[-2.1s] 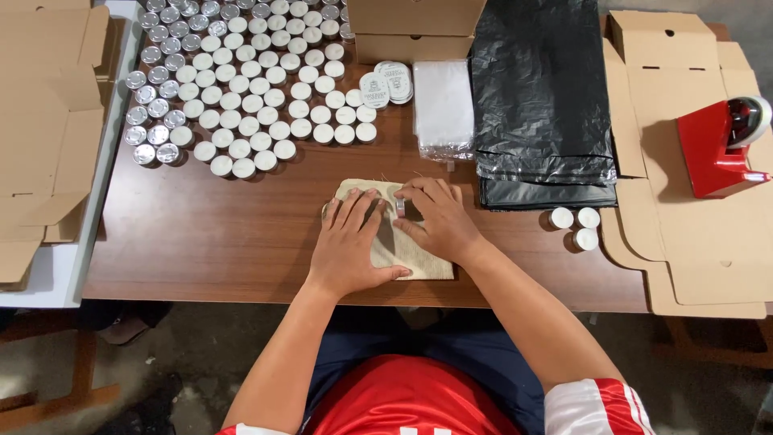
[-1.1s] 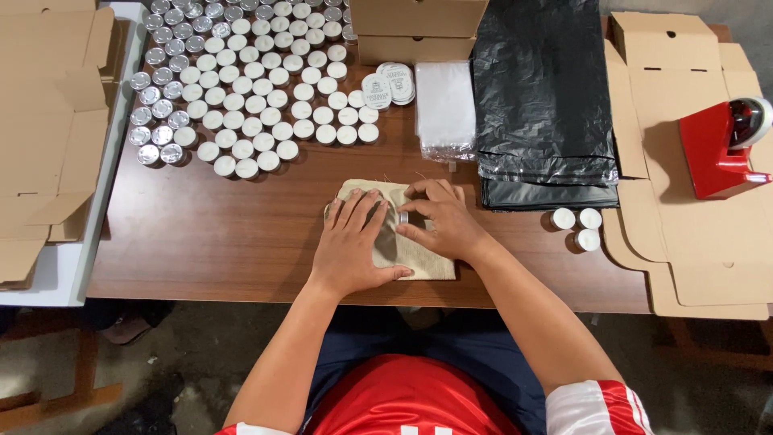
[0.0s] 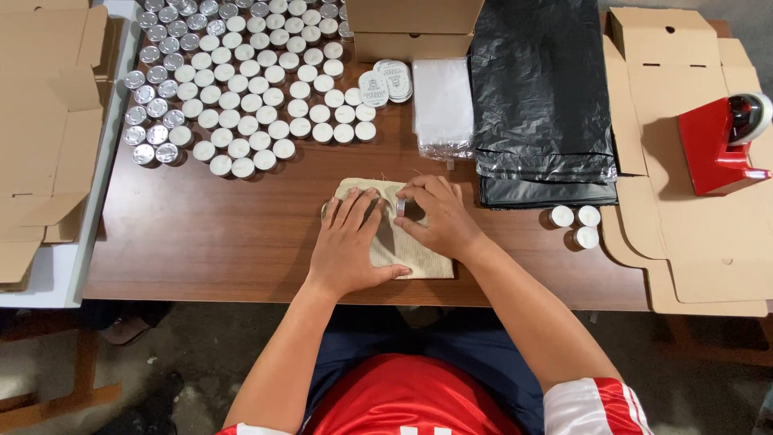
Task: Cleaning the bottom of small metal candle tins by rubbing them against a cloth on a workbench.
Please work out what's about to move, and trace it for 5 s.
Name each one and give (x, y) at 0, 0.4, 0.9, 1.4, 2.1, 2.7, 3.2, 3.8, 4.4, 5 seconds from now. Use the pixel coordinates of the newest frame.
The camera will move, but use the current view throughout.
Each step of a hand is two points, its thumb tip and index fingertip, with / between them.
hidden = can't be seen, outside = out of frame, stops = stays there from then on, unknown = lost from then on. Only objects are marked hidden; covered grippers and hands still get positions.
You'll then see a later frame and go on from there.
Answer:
right hand: (397, 220)/(400, 199) (403, 201)/(401, 192) (397, 228)/(403, 214) (396, 216)/(401, 198) (399, 219)/(401, 203) (399, 217)/(403, 203) (396, 219)/(401, 199) (403, 206)/(400, 199) (405, 202)/(401, 197) (396, 223)/(400, 209)

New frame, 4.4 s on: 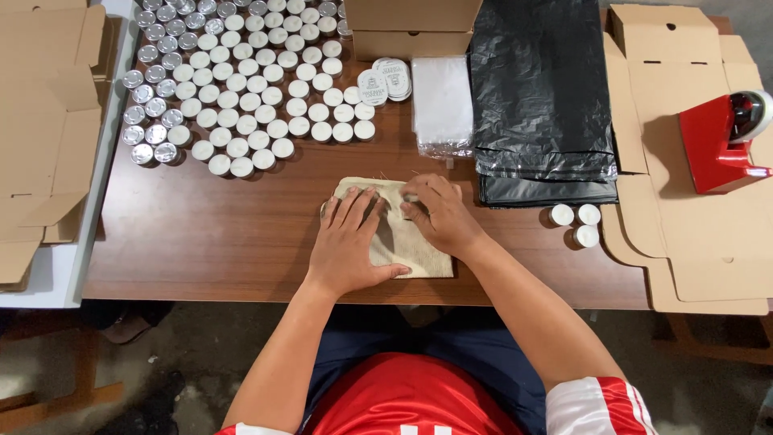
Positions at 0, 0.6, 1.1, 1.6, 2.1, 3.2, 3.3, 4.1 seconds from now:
white tealight candle in metal tin: (407, 202) (400, 213) (400, 217) (401, 223) (433, 240) (452, 242) (458, 226) (567, 233)
right hand: (405, 201)/(400, 196) (396, 222)/(399, 208) (390, 230)/(386, 203) (394, 238)/(394, 216) (427, 253)/(426, 232) (469, 245)/(443, 224) (455, 240)/(462, 215) (561, 241)/(562, 237)

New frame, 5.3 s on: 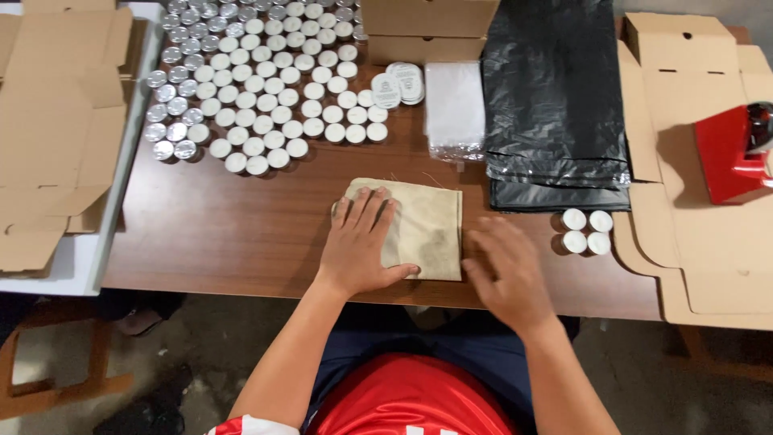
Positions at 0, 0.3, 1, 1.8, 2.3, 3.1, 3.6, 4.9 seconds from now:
white tealight candle in metal tin: (296, 147) (296, 147) (306, 165) (409, 242) (416, 232) (414, 228) (408, 241) (420, 216)
left hand: (416, 274)/(392, 202) (411, 272)/(392, 201) (313, 175)/(303, 168) (410, 267)/(399, 209) (414, 276)/(396, 206) (415, 277)/(395, 204) (411, 277)/(395, 206) (417, 278)/(395, 204)
right hand: (464, 259)/(469, 233) (415, 261)/(417, 224) (412, 262)/(417, 228) (418, 256)/(422, 218) (413, 245)/(413, 221) (410, 241)/(411, 218) (404, 257)/(402, 231) (411, 230)/(413, 206)

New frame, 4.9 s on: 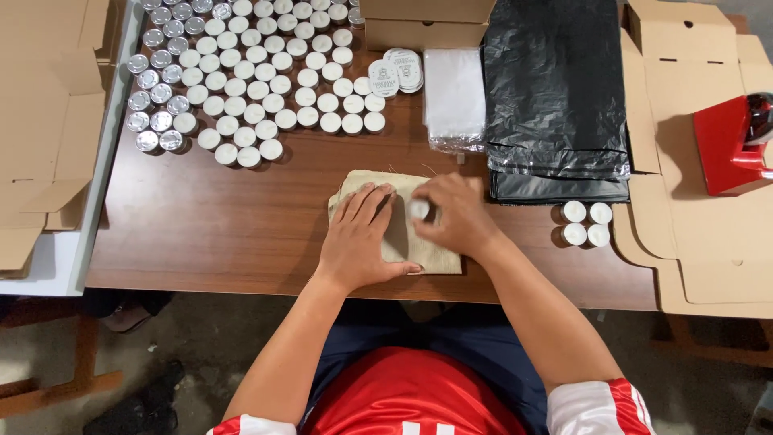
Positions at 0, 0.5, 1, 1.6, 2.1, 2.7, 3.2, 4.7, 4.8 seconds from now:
white tealight candle in metal tin: (420, 209) (418, 210) (411, 214) (410, 209) (412, 220) (409, 217) (409, 206) (409, 223) (410, 218)

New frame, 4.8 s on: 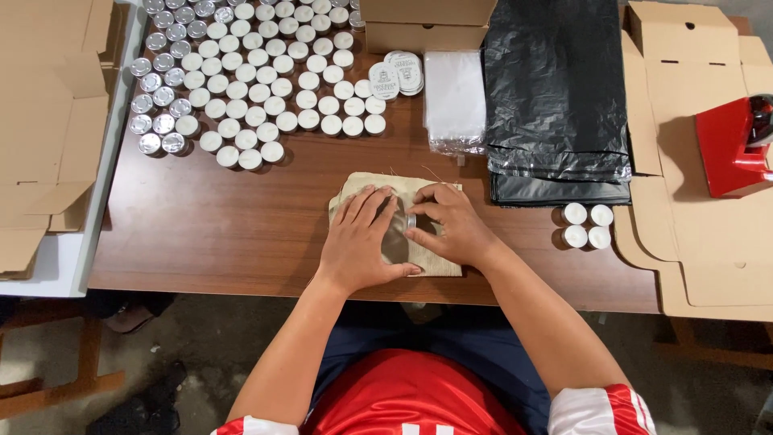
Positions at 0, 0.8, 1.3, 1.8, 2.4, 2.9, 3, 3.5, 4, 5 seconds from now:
right hand: (406, 232)/(410, 215) (409, 214)/(408, 197) (408, 240)/(410, 220) (406, 230)/(409, 207) (403, 228)/(408, 204) (408, 217)/(408, 200) (412, 212)/(408, 208) (405, 234)/(408, 218) (404, 242)/(411, 222) (410, 213)/(405, 206)

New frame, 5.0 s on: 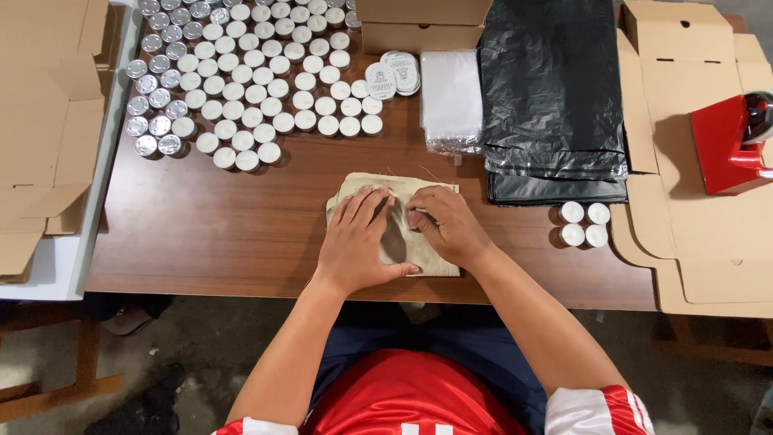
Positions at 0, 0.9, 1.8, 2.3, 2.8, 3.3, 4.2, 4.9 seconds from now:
white tealight candle in metal tin: (414, 216) (445, 234) (413, 225) (436, 203) (458, 219) (419, 215) (410, 216) (411, 218)
right hand: (408, 213)/(403, 205) (450, 252)/(434, 217) (408, 238)/(401, 220) (426, 212)/(428, 193) (475, 218)/(448, 202) (413, 225)/(412, 200) (403, 233)/(406, 203) (404, 228)/(408, 205)

